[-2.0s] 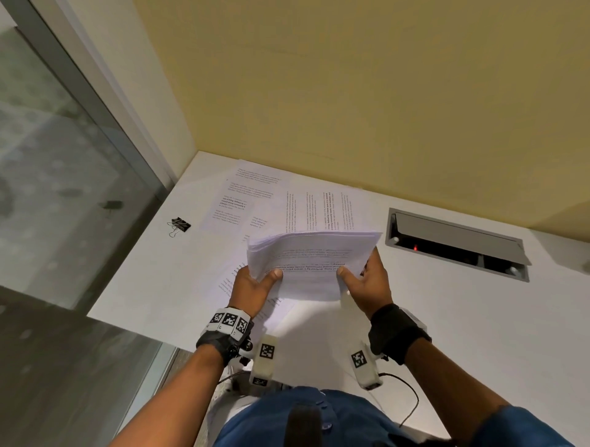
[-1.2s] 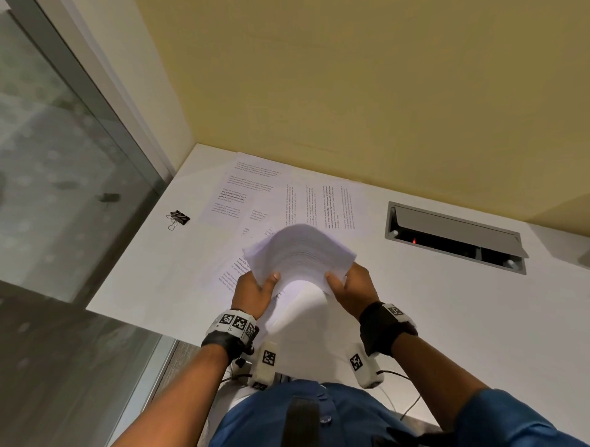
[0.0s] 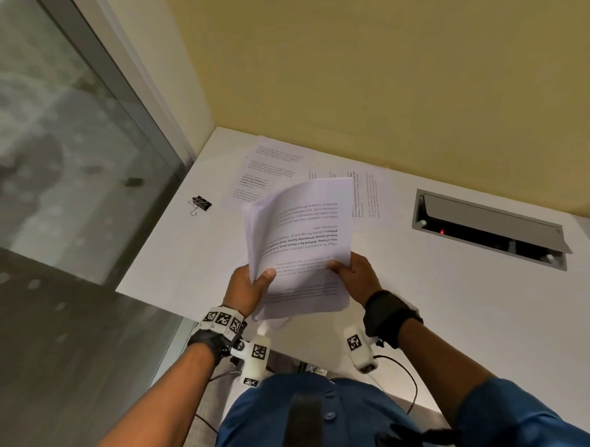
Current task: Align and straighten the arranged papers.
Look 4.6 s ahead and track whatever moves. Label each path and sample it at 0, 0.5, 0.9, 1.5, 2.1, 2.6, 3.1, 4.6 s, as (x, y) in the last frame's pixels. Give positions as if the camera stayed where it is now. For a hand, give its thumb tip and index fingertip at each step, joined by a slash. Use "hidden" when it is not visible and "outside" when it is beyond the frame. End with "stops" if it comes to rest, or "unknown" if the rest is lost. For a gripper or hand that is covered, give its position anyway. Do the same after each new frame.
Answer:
stack of printed papers: (301, 249) (234, 241) (211, 231) (197, 223) (195, 221) (193, 223) (215, 215) (319, 223)
printed paper sheet: (270, 261) (270, 261) (251, 251) (265, 244) (263, 241) (266, 241) (270, 235) hidden
left hand: (273, 267)/(269, 274) (208, 250)/(207, 255) (185, 234)/(184, 237) (171, 225)/(172, 226) (171, 223)/(170, 225) (168, 225)/(169, 227) (189, 216)/(192, 215) (283, 237)/(284, 227)
right hand: (326, 261)/(326, 257) (299, 283)/(302, 274) (274, 311)/(285, 279) (324, 296)/(328, 273) (297, 292)/(323, 293) (317, 287)/(326, 285) (332, 290)/(337, 282) (337, 244)/(353, 225)

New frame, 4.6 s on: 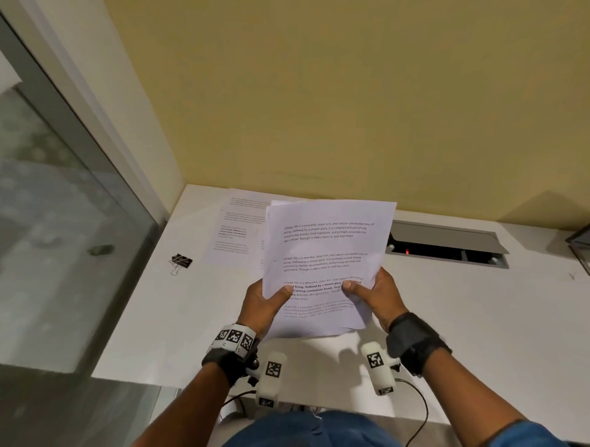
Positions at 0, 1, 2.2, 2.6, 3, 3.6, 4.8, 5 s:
stack of printed papers: (323, 269) (365, 282) (308, 287) (240, 282) (214, 273) (213, 274) (211, 269) (209, 269)
printed paper sheet: (275, 273) (275, 273) (275, 273) (275, 273) (302, 302) (314, 318) (295, 303) (295, 303)
left hand: (293, 288)/(291, 278) (339, 301)/(335, 313) (290, 295)/(286, 295) (213, 291)/(214, 291) (192, 282)/(191, 283) (192, 281)/(191, 281) stops
right hand: (343, 285)/(351, 265) (388, 296)/(386, 290) (333, 277)/(330, 282) (288, 303)/(295, 289) (307, 333)/(316, 317) (322, 341)/(348, 326) (303, 290)/(305, 273) (303, 286)/(305, 273)

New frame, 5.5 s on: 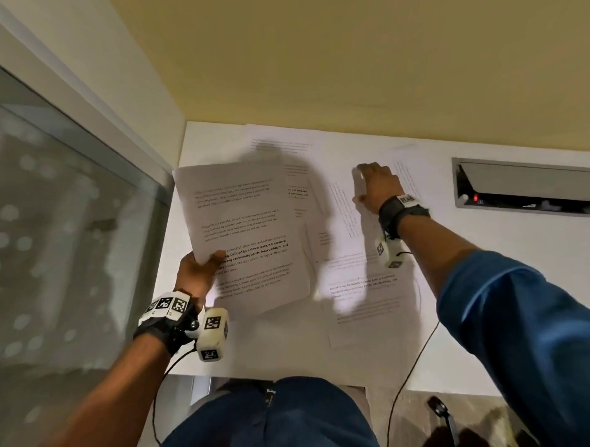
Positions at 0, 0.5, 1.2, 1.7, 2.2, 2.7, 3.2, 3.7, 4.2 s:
stack of printed papers: (244, 235) (250, 234) (231, 241) (232, 259) (240, 260) (233, 258) (235, 255) (236, 248) (238, 245)
printed paper sheet: (369, 201) (358, 207) (387, 249) (351, 288) (351, 291) (348, 292) (346, 287) stops
left hand: (223, 250)/(221, 248) (232, 250)/(231, 244) (212, 256)/(211, 253) (212, 277)/(213, 271) (218, 278)/(216, 271) (213, 274)/(210, 271) (214, 269)/(213, 264) (216, 263)/(214, 258) (217, 260)/(215, 256)
right hand: (357, 199)/(362, 169) (367, 193)/(367, 167) (437, 227)/(432, 224) (385, 275)/(403, 263) (377, 283)/(408, 272) (380, 287)/(408, 269) (382, 287)/(406, 270) (382, 281)/(400, 265) (365, 293)/(405, 282)

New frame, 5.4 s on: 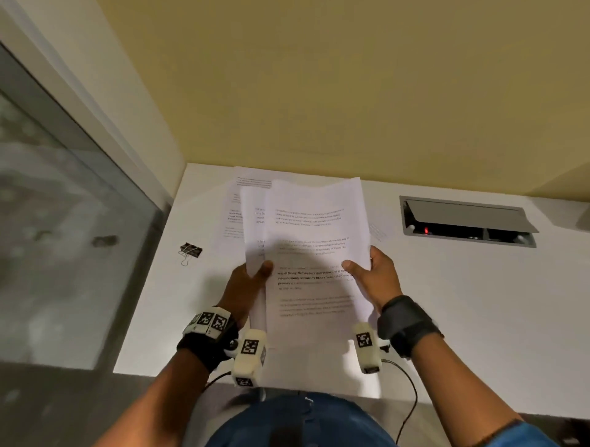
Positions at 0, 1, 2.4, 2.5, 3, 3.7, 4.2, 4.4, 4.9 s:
stack of printed papers: (290, 263) (353, 271) (264, 283) (256, 284) (235, 284) (214, 289) (216, 293) (217, 290) (216, 284)
printed paper sheet: (328, 229) (328, 229) (328, 229) (328, 229) (334, 260) (319, 284) (313, 286) stops
left hand: (276, 262)/(278, 267) (332, 298)/(325, 288) (249, 302)/(241, 315) (242, 302)/(227, 319) (219, 304)/(216, 305) (200, 305)/(194, 309) (200, 308)/(188, 316) (200, 305)/(184, 315) (202, 298)/(193, 302)
right hand: (344, 262)/(350, 247) (378, 278)/(380, 256) (365, 272)/(377, 269) (360, 274)/(379, 268) (350, 286)/(371, 270) (354, 299)/(365, 292) (345, 298)/(356, 290) (345, 304)/(370, 289) (346, 294)/(353, 289)

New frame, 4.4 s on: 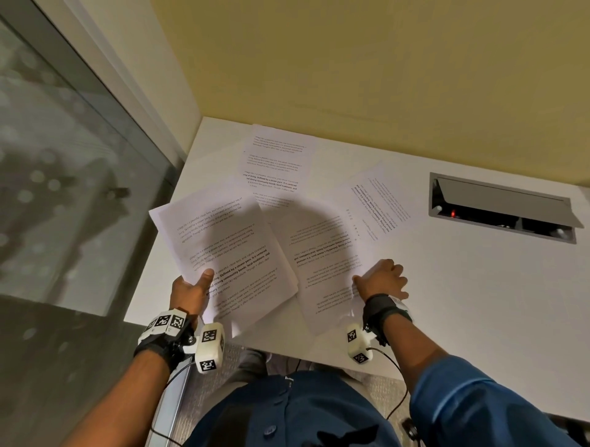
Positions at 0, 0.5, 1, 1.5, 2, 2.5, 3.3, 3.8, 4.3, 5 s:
stack of printed papers: (226, 254) (225, 248) (253, 232) (329, 230) (363, 247) (365, 245) (375, 274) (361, 257) (347, 265) (264, 272)
printed paper sheet: (323, 258) (322, 259) (343, 205) hidden hidden hidden hidden hidden hidden hidden
printed paper sheet: (378, 204) (378, 204) (378, 204) (378, 204) (378, 204) (378, 204) (378, 204) (378, 204) (378, 204) (365, 221)
left hand: (208, 268)/(192, 275) (210, 261)/(201, 263) (255, 235)/(251, 236) (314, 240)/(307, 225) (354, 271)/(337, 237) (344, 275)/(340, 247) (338, 291)/(344, 290) (342, 283)/(323, 290) (319, 284)/(309, 286) (242, 294)/(241, 303)
right hand: (356, 282)/(384, 269) (359, 272)/(366, 268) (381, 228)/(382, 210) (377, 243)/(383, 218) (424, 226)/(408, 209) (404, 252)/(394, 228) (404, 276)/(410, 251) (397, 272)/(390, 263) (378, 273)/(368, 264) (366, 283)/(367, 254)

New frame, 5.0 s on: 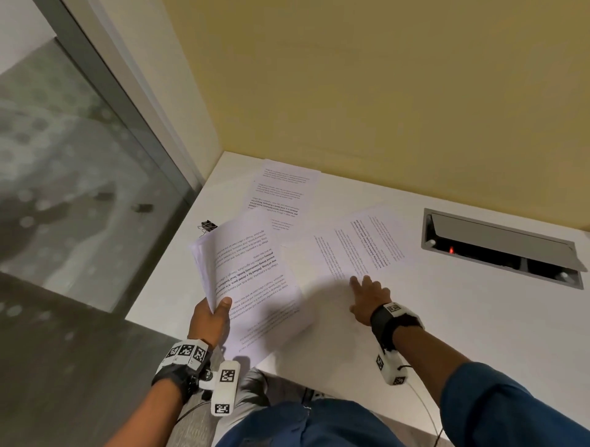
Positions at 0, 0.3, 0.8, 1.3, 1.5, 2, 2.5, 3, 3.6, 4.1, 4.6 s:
stack of printed papers: (251, 281) (246, 278) (244, 278) (238, 282) (227, 277) (199, 244) (175, 216) (178, 218) (187, 222) (235, 207) (331, 217)
printed paper sheet: (356, 247) (358, 273) (350, 285) (348, 287) (342, 266) (281, 202) (253, 186) (242, 181) (259, 171) (263, 177) hidden
left hand: (227, 298)/(226, 307) (223, 292)/(222, 301) (221, 293)/(220, 300) (217, 293)/(213, 302) (206, 289)/(203, 298) (179, 254)/(181, 257) (152, 221)/(154, 224) (155, 222)/(159, 221) (168, 222)/(172, 220) (250, 211)/(253, 209) (304, 224)/(306, 209)
right hand: (352, 307)/(356, 279) (335, 305)/(346, 279) (376, 291)/(389, 257) (379, 284)/(386, 281) (381, 272)/(384, 268) (324, 233)/(329, 232) (293, 220)/(305, 222) (270, 226)/(302, 217) (309, 214)/(315, 207) (331, 223)/(333, 212) (379, 228)/(380, 216)

